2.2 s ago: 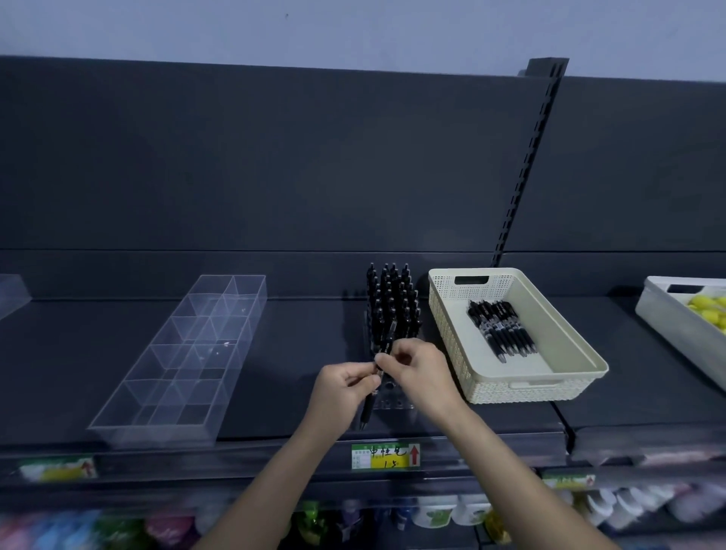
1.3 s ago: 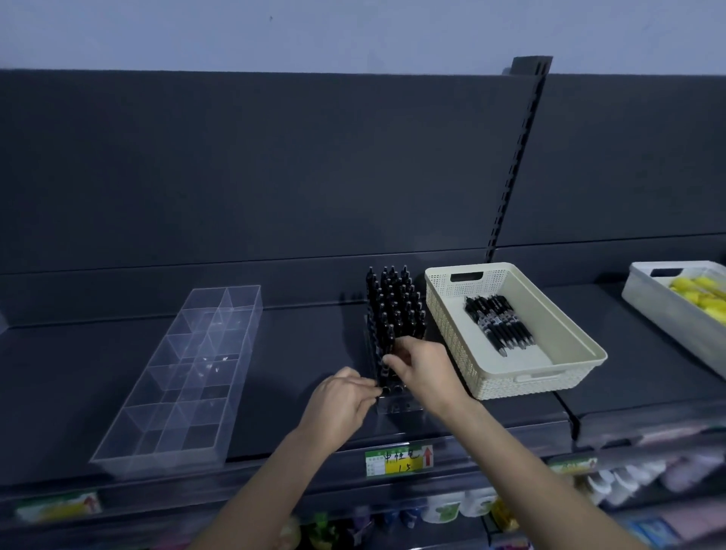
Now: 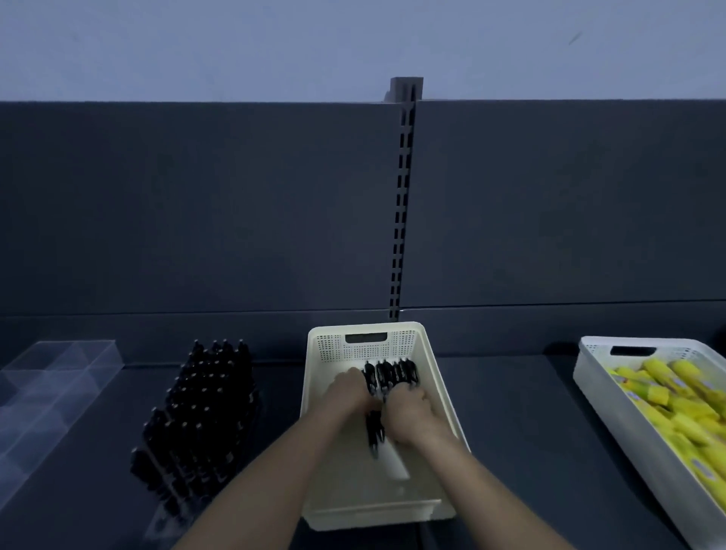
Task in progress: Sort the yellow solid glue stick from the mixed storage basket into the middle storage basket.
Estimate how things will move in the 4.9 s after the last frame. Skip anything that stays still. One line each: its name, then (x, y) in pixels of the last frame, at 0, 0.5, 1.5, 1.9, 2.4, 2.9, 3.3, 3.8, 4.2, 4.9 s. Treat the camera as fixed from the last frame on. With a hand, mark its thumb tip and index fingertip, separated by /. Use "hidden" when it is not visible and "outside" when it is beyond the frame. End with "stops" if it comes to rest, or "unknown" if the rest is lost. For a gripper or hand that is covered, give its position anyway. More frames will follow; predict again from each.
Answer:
bunch of black gel pens: (386, 397) (375, 407) (352, 400) (201, 523) outside outside outside (34, 543) outside outside
black gel pen: hidden hidden (439, 436) (306, 519) (169, 544) (179, 454) (177, 471) (163, 484) hidden hidden
black gel pen: hidden hidden hidden hidden hidden hidden hidden hidden (108, 548) (195, 473)
left hand: (385, 405)/(366, 396) (379, 404)/(373, 395) (386, 386)/(378, 389) (251, 509)/(240, 497) outside/(47, 544) outside/(43, 536) (44, 548)/(33, 535) (70, 541)/(67, 530) (87, 545)/outside outside/(51, 545)
right hand: (392, 410)/(409, 384) (384, 405)/(389, 404) (409, 416)/(410, 430) (264, 513)/(269, 526) (149, 535)/outside (164, 461)/(174, 474) (173, 480)/(178, 502) (147, 496)/(171, 483) (125, 497)/(115, 537) (184, 469)/(205, 454)

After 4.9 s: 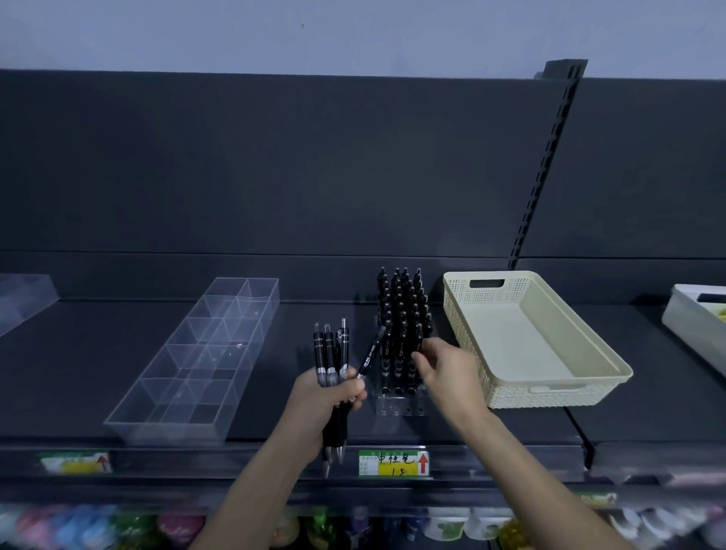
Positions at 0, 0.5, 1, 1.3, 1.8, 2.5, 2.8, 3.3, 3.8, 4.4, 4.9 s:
bunch of black gel pens: (335, 388) (348, 387) (371, 384) (348, 395) (341, 394) (353, 391) (341, 392) (324, 399) (323, 402) (338, 393) (331, 402)
black gel pen: (370, 355) (383, 354) (410, 355) (466, 333) (432, 355) hidden hidden hidden hidden hidden hidden
black gel pen: hidden hidden hidden hidden hidden (385, 370) (385, 379) (395, 349) (391, 366) hidden hidden
black gel pen: hidden hidden hidden hidden hidden hidden hidden hidden hidden (429, 362) (403, 362)
left hand: (364, 387)/(358, 378) (380, 384)/(374, 376) (404, 383)/(398, 375) (377, 377)/(370, 399) (361, 383)/(363, 400) (382, 386)/(383, 382) (371, 383)/(371, 384) (343, 392)/(340, 389) (348, 396)/(342, 395) (356, 379)/(368, 385) (343, 395)/(339, 404)
right hand: (416, 346)/(419, 341) (414, 346)/(415, 339) (400, 357)/(413, 381) (467, 322)/(469, 338) (428, 353)/(434, 357) (381, 362)/(400, 380) (388, 363)/(393, 380) (393, 342)/(403, 354) (384, 366)/(389, 376) (434, 339)/(436, 354) (399, 350)/(406, 348)

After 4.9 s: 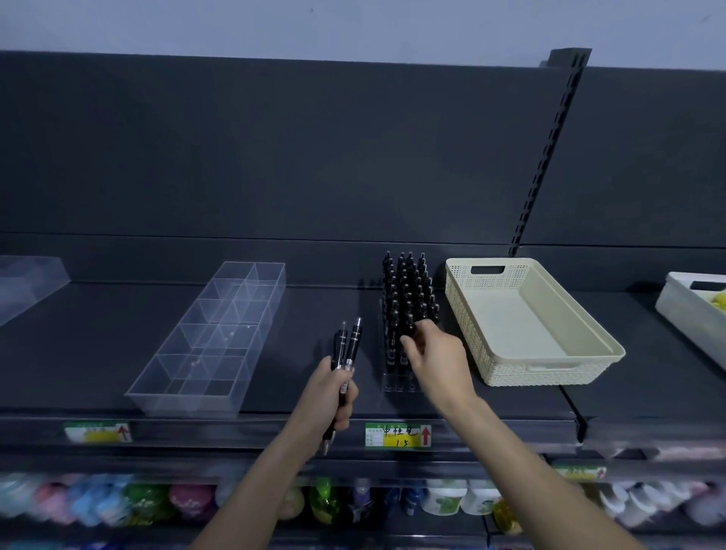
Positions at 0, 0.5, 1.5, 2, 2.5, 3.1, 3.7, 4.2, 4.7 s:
cream plastic basket: (528, 322) (528, 322) (528, 322) (528, 322) (528, 322) (528, 322) (528, 322) (536, 322) (661, 331)
black gel pen: (352, 352) (371, 351) (425, 340) (423, 341) hidden hidden hidden hidden hidden
black gel pen: hidden hidden (360, 367) (379, 364) (457, 358) (439, 341) (434, 344) hidden hidden
left hand: (351, 370)/(349, 378) (365, 368)/(375, 367) (363, 373)/(368, 369) (383, 375)/(386, 360) (404, 372)/(408, 360) (388, 379)/(396, 361) (396, 401)/(400, 388) (487, 343)/(483, 333) (599, 356)/(584, 330)
right hand: (405, 329)/(411, 328) (408, 345)/(415, 340) (421, 338)/(430, 339) (419, 346)/(429, 328) (452, 342)/(455, 356) (437, 337)/(442, 345) (454, 354)/(457, 340) (615, 347)/(594, 335) outside/(710, 339)

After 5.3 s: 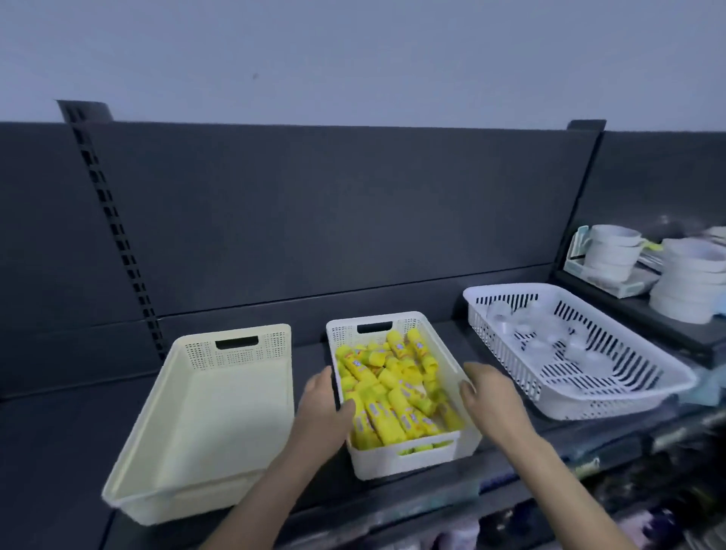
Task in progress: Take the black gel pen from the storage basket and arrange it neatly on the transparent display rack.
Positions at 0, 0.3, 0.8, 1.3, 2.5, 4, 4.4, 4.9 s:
white basket of glue sticks: (397, 394) (390, 393) (377, 338) outside outside outside stops
left hand: (346, 390)/(335, 367) (344, 396)/(352, 402) (317, 352)/(335, 369) unknown
right hand: (464, 382)/(462, 379) (466, 386)/(466, 397) (485, 330)/(474, 342) outside outside outside outside outside

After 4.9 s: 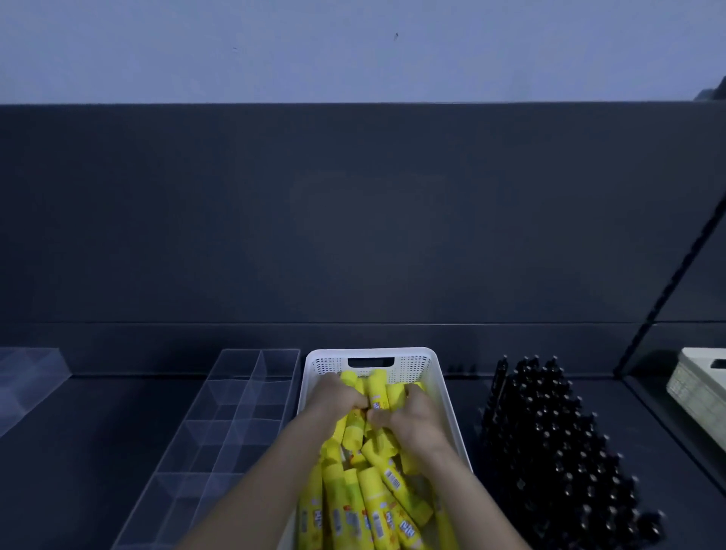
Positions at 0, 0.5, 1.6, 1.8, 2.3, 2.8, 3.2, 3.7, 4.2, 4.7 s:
yellow glue stick: hidden (407, 414) (214, 332) (235, 361) (226, 360) stops
yellow glue stick: hidden (385, 388) (138, 374) (139, 381) (156, 381) (234, 328) (239, 359) stops
yellow glue stick: hidden (335, 378) (131, 362) (133, 368) (151, 367) (176, 358) (164, 375) (183, 367) (270, 333) (264, 362)
yellow glue stick: hidden (311, 384) (105, 370) (108, 376) (127, 373) (153, 365) (141, 381) (159, 372) (168, 370) (167, 377)
left hand: (369, 405)/(358, 398) (336, 368)/(340, 361) (141, 356)/(144, 348) (143, 364)/(141, 355) (158, 363)/(161, 352) (178, 353)/(180, 346) (168, 371)/(164, 365) (186, 368)/(183, 355) (195, 347)/(184, 354) (182, 351)/(178, 354)
right hand: (365, 414)/(389, 400) (379, 393)/(375, 389) (197, 312)/(208, 330) (222, 352)/(233, 349) (220, 349)/(234, 338) (233, 334)/(236, 334) (243, 362)/(250, 355) (236, 346)/(246, 332) (269, 319)/(271, 320) (260, 352)/(266, 348)

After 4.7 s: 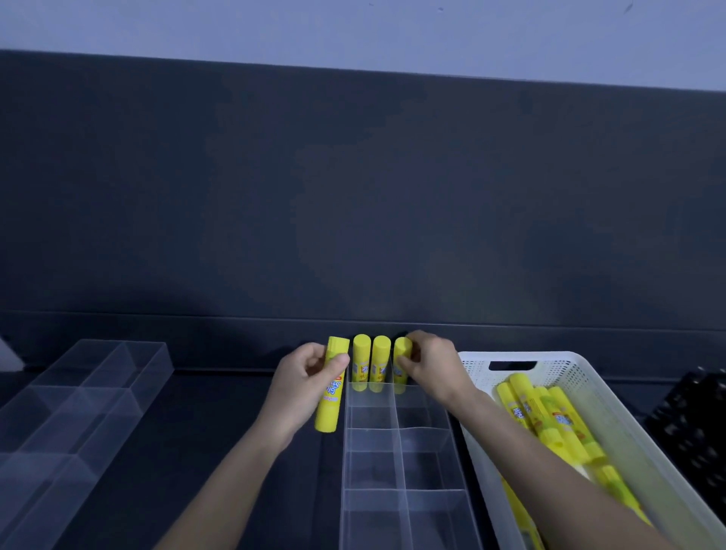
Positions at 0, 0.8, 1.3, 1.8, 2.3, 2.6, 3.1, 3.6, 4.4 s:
yellow glue stick: (332, 383) (419, 360) (421, 366) stops
yellow glue stick: hidden hidden hidden hidden hidden hidden (553, 394) (544, 380) (361, 398)
yellow glue stick: hidden hidden hidden hidden hidden hidden (521, 411) (443, 384) (293, 414)
yellow glue stick: hidden hidden hidden hidden hidden hidden (511, 380) (422, 377) (266, 418)
left hand: (346, 354)/(346, 359) (397, 387)/(400, 368) (368, 380)/(381, 372) (371, 383)/(379, 386) (532, 409)/(517, 425) (549, 410)/(509, 400) (540, 400)/(521, 393) (473, 386)/(460, 373) (307, 427)/(306, 408)
right hand: (402, 354)/(403, 349) (447, 344)/(447, 343) (423, 351)/(432, 341) (461, 364)/(462, 343) (584, 423)/(586, 443) (564, 418)/(553, 416) (549, 405)/(554, 412) (532, 368)/(518, 375) (359, 394)/(363, 376)

